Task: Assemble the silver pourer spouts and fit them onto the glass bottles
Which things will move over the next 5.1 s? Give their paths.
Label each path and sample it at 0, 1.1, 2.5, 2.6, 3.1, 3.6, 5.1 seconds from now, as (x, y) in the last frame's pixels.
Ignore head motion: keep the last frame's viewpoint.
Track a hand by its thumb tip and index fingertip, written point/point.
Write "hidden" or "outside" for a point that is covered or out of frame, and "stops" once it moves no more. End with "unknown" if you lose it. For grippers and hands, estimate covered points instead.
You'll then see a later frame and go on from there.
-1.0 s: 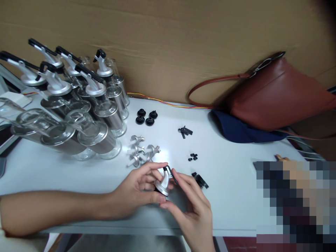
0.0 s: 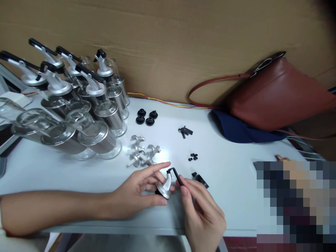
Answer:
silver pourer spout: (165, 188) (163, 189) (167, 185) (167, 189) (168, 182) (169, 182) (177, 195)
black spout lever: (177, 176) (171, 179) (169, 169) (169, 171) (167, 164) (172, 167) (183, 178)
left hand: (167, 206)/(173, 166) (167, 208)/(168, 172) (159, 196)/(175, 184) (158, 198)/(175, 188) (163, 192)/(173, 180) (163, 189)/(171, 178) (104, 158)/(72, 151)
right hand: (183, 188)/(177, 179) (169, 197)/(171, 190) (170, 197)/(171, 186) (170, 199)/(171, 188) (171, 197)/(176, 176) (171, 193)/(171, 175) (179, 205)/(175, 197)

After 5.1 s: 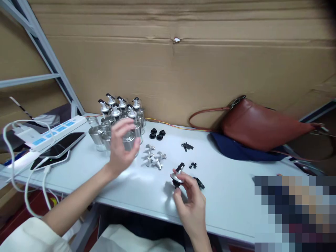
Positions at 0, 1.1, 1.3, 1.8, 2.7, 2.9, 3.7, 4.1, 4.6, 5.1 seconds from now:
silver pourer spout: (176, 178) (159, 174) (166, 168) (168, 175) (167, 178) (157, 171) (121, 127) stops
black spout lever: (180, 167) (164, 158) (173, 157) (172, 161) (170, 168) (158, 160) (118, 120) stops
glass bottle with steel sleeve: (129, 140) (157, 193) (160, 194) (162, 197) (159, 201) (155, 192) (127, 146) stops
silver pourer spout: (158, 164) (158, 164) (158, 164) (158, 164) (158, 164) (158, 164) (158, 164) (158, 164) (168, 173) (183, 185)
left hand: (139, 140)/(136, 129) (177, 183)/(166, 157) (182, 186)/(166, 157) (182, 186)/(166, 167) (178, 187)/(164, 173) (161, 182)/(152, 166) (129, 166)/(133, 152) (154, 165)/(154, 164) (163, 189)/(160, 191) (179, 194)/(176, 196)
right hand: (178, 187)/(175, 178) (157, 186)/(152, 170) (161, 182)/(157, 167) (165, 184)/(158, 177) (175, 197)/(159, 182) (169, 203)/(176, 183) (174, 202)/(171, 208) (174, 200)/(171, 207) (175, 189)/(173, 184) (189, 194)/(181, 187)

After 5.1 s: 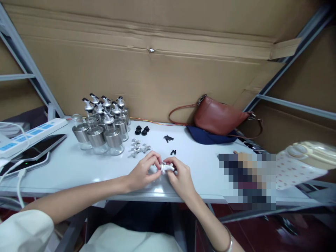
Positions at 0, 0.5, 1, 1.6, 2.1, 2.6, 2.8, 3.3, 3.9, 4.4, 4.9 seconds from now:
silver pourer spout: (166, 168) (167, 156) (162, 149) (165, 151) (164, 149) (163, 148) (163, 147) (165, 148) stops
left hand: (161, 170)/(159, 171) (164, 159)/(167, 154) (161, 154)/(162, 149) (165, 161)/(170, 154) (163, 155)/(168, 151) (163, 155)/(167, 150) (164, 155)/(165, 149) (163, 155)/(167, 151) (162, 156)/(167, 151) (164, 157)/(168, 151) (163, 158)/(167, 154)
right hand: (170, 170)/(163, 166) (172, 154)/(169, 152) (165, 146)/(167, 147) (167, 140)/(165, 143) (175, 146)/(173, 148) (172, 144)/(170, 146) (170, 141)/(167, 142) (168, 141)/(167, 142) (168, 141)/(167, 142) (169, 139)/(161, 144) (169, 139)/(164, 144)

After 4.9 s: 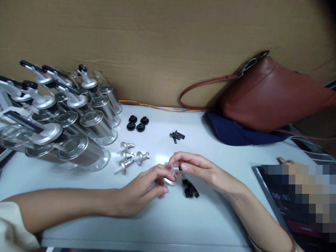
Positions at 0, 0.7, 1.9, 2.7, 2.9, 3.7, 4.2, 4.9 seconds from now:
silver pourer spout: (170, 178) (167, 170) (169, 174) (170, 173) (168, 168) (173, 153) (175, 149) (180, 143)
black ribbed stopper: (190, 189) (190, 189) (190, 189) (190, 189) (190, 189) (190, 189) (190, 189) (180, 205)
tiny black spout cap: (180, 168) (172, 157) hidden hidden hidden hidden hidden hidden
left hand: (165, 188)/(173, 184) (166, 183)/(171, 172) (169, 190)/(168, 176) (166, 189)/(171, 176) (165, 184)/(170, 172) (160, 157)/(162, 139) (132, 135)/(142, 130) (175, 209)/(182, 203)
right hand: (178, 164)/(168, 166) (185, 188)/(179, 181) (170, 168)/(167, 167) (173, 166)/(174, 172) (172, 160)/(169, 163) (176, 146)/(175, 148) (179, 145)/(178, 145) (189, 142)/(192, 145)

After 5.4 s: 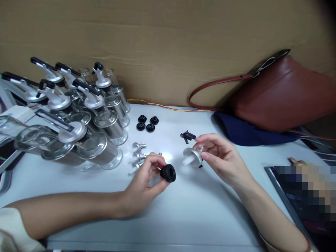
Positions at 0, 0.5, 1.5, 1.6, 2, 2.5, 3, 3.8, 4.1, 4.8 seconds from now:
silver pourer spout: (193, 157) (179, 165) (180, 170) (179, 169) (180, 169) (179, 165) (175, 165) (174, 168) (174, 169) (173, 174)
black ribbed stopper: (168, 173) (168, 167) (174, 169) (174, 169) (175, 169) (176, 171) (175, 171) (175, 174) (174, 175) (173, 181)
left hand: (168, 178)/(165, 168) (166, 171)/(164, 163) (166, 174)/(170, 177) (167, 174)/(170, 176) (170, 178)/(177, 172) (170, 174)/(176, 163) (175, 173)/(173, 165) (176, 182)/(171, 170) (176, 184)/(169, 172) (171, 191)/(171, 180)
right hand: (197, 154)/(196, 147) (184, 166)/(187, 164) (179, 172)/(187, 174) (179, 171)/(186, 173) (182, 166)/(182, 167) (180, 161)/(176, 164) (177, 173)/(175, 165) (177, 181)/(176, 170) (180, 184)/(177, 174) (181, 189)/(179, 182)

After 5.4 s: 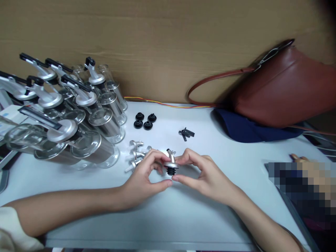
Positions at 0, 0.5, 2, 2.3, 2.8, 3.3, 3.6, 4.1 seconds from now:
silver pourer spout: (171, 162) (171, 167) (172, 172) (172, 171) (171, 168) (170, 166) stops
black ribbed stopper: (171, 171) (170, 176) (171, 180) (171, 179) (171, 177) stops
tiny black spout cap: (169, 150) (169, 153) (170, 157) (169, 155) (169, 153) (169, 151) (168, 151) hidden
black spout lever: hidden hidden (179, 149) (175, 153) (174, 153) (175, 153) (175, 152) (173, 155)
left hand: (172, 181)/(169, 164) (170, 181)/(173, 171) (171, 185)/(167, 151) (171, 185)/(169, 148) (171, 182)/(171, 149) (171, 181)/(170, 150) stops
right hand: (171, 178)/(179, 169) (188, 149)/(183, 144) (188, 153)/(184, 154) (183, 159)/(178, 161) (185, 161)/(176, 164) (184, 160)/(176, 160) (185, 160)/(179, 163) (181, 165)/(179, 169)

